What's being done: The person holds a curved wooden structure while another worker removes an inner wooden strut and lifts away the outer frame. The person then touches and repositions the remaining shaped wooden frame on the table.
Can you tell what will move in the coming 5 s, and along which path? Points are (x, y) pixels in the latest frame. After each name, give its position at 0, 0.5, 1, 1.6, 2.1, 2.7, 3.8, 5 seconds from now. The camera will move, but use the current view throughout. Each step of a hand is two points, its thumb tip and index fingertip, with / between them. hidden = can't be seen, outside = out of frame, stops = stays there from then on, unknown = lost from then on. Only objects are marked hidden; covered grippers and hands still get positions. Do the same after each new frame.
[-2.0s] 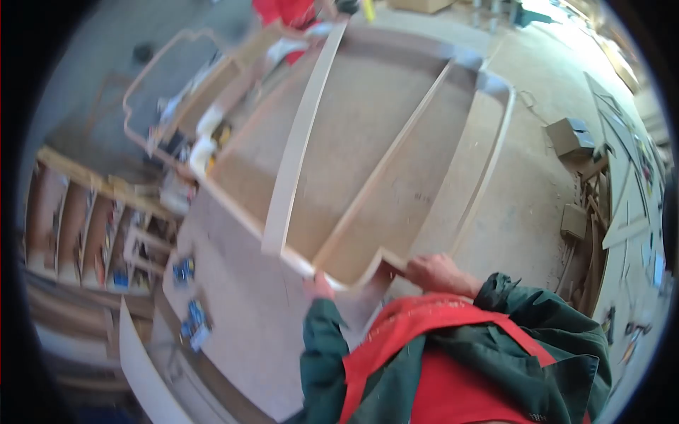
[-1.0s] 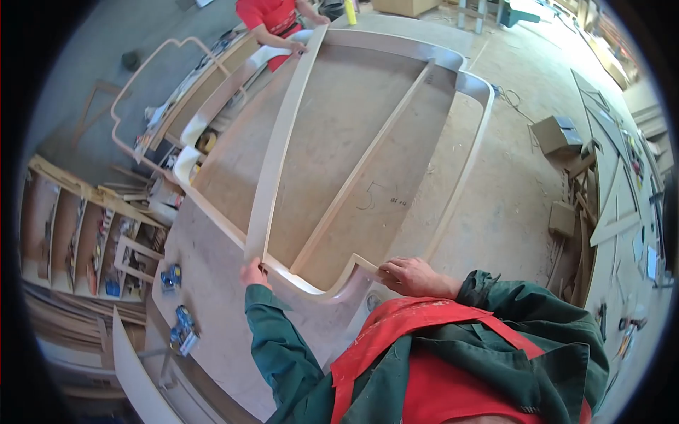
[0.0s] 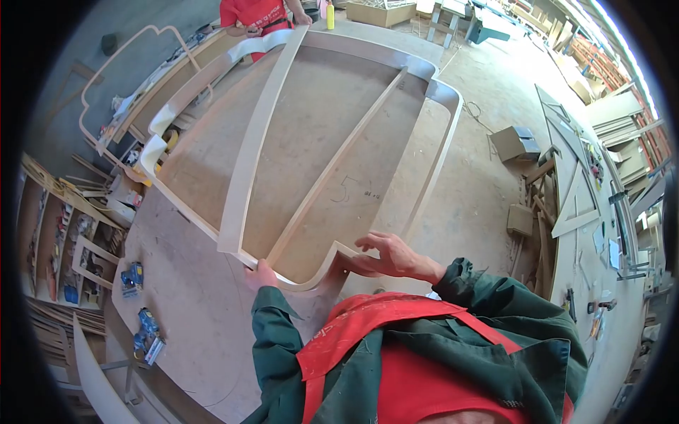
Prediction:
right hand: (360, 260)/(360, 244) outside outside outside (425, 421)/(360, 404) (403, 410)/(347, 395) (399, 409)/(342, 393) (393, 406)/(343, 392)

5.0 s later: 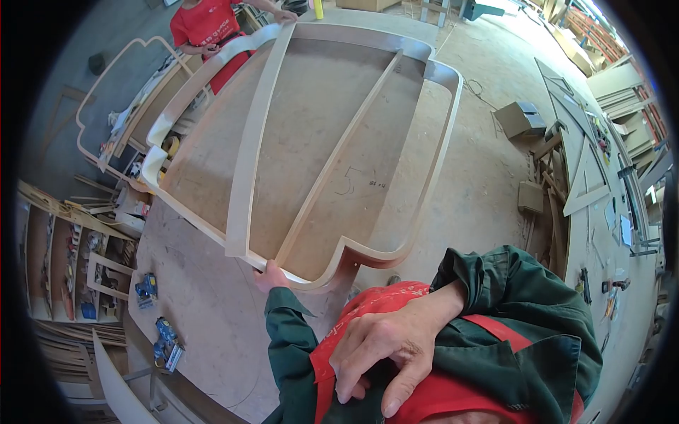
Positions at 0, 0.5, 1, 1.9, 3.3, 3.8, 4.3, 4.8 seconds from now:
large curved wooden frame: (304, 153) (304, 152) (304, 151) (301, 147) (308, 139) (306, 143) (303, 151) (300, 154)
right hand: (395, 414)/(348, 400) (395, 411)/(348, 397) (394, 408)/(348, 397) (386, 405)/(341, 393) (368, 397)/(341, 389) (365, 395)/(339, 388) (370, 396)/(337, 385) (361, 390)/(336, 380)

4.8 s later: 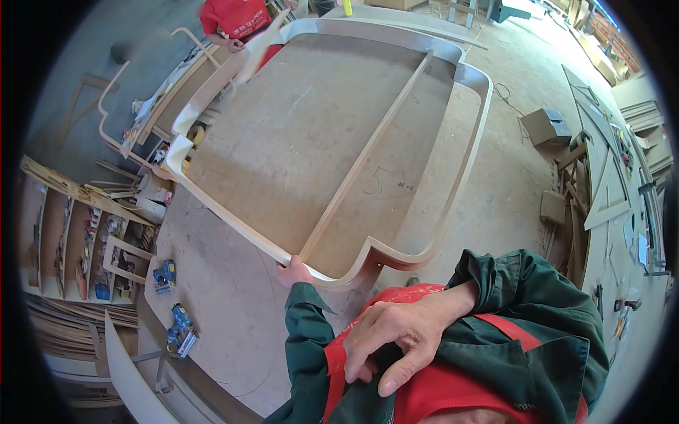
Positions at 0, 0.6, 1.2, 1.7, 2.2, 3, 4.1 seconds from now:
large curved wooden frame: (331, 151) (332, 146) (336, 142) (335, 142) (337, 138) (339, 135) (338, 140)
right hand: (385, 391)/(361, 380) (384, 388)/(362, 379) (382, 389)/(357, 377) (381, 388)/(361, 379) (376, 392)/(359, 380) (373, 389)/(363, 380) (394, 268)/(401, 260)

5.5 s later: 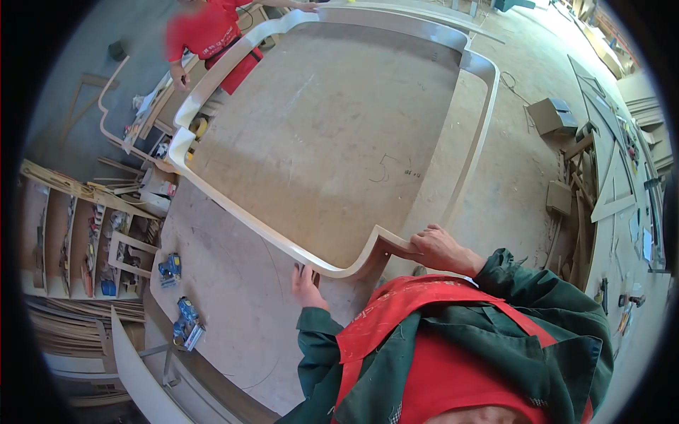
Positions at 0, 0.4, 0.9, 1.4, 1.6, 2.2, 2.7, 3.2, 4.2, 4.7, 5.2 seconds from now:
large curved wooden frame: (334, 140) (334, 141) (335, 144) (345, 136) (351, 131) (362, 126) (362, 123) (356, 129) (329, 155) (333, 157) (333, 161)
left hand: (309, 266)/(301, 260) (317, 288)/(311, 281) stops

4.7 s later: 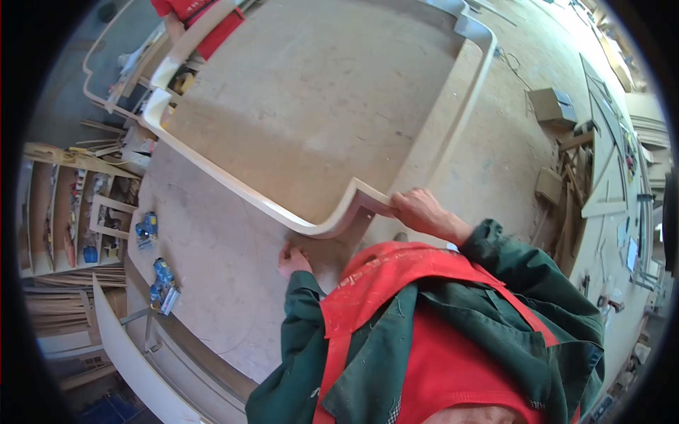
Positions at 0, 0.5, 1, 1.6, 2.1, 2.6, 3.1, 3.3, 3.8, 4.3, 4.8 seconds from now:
large curved wooden frame: (320, 106) (320, 111) (314, 88) (331, 71) (336, 63) (317, 63) (314, 65) (303, 68) (301, 87) (271, 69) (273, 75)
left hand: (295, 246)/(290, 240) (295, 250)/(290, 244) (298, 252)/(292, 245) (296, 254)/(291, 246) (294, 253)/(289, 245) (295, 250)/(287, 242) (296, 251)/(289, 243) (297, 253)/(292, 246) (281, 242)/(277, 234) (293, 244)/(287, 236) (293, 245)/(287, 237)
right hand: (394, 208)/(401, 206) (393, 205)/(402, 202) (395, 209)/(406, 205) (395, 207)/(406, 203) (400, 207)/(409, 203) (411, 193)/(425, 191) (410, 194)/(421, 190) (402, 199)/(415, 195) (353, 140)/(358, 151) (389, 191)/(405, 187) (387, 193)/(401, 190)

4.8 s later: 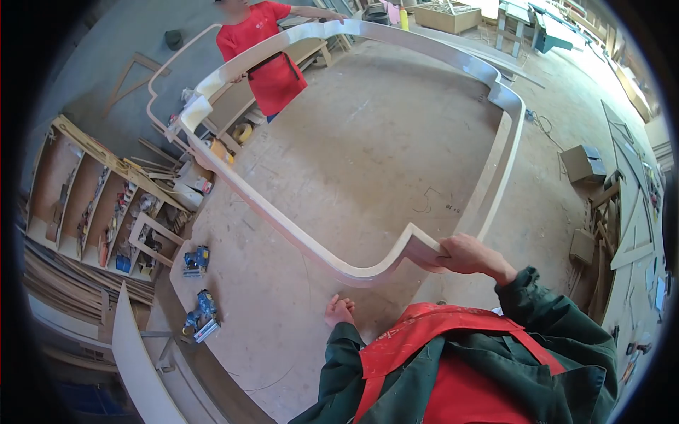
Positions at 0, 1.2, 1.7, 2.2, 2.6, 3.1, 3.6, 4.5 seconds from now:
large curved wooden frame: (353, 148) (368, 158) (363, 150) (371, 150) (372, 153) (369, 146) (357, 141) outside
right hand: (438, 257)/(449, 255) (397, 224)/(407, 244) (430, 279)/(428, 273) (439, 279)/(437, 271) (444, 264)/(443, 255) (436, 258)/(438, 254) (447, 243)/(451, 241) (490, 227)/(498, 208)

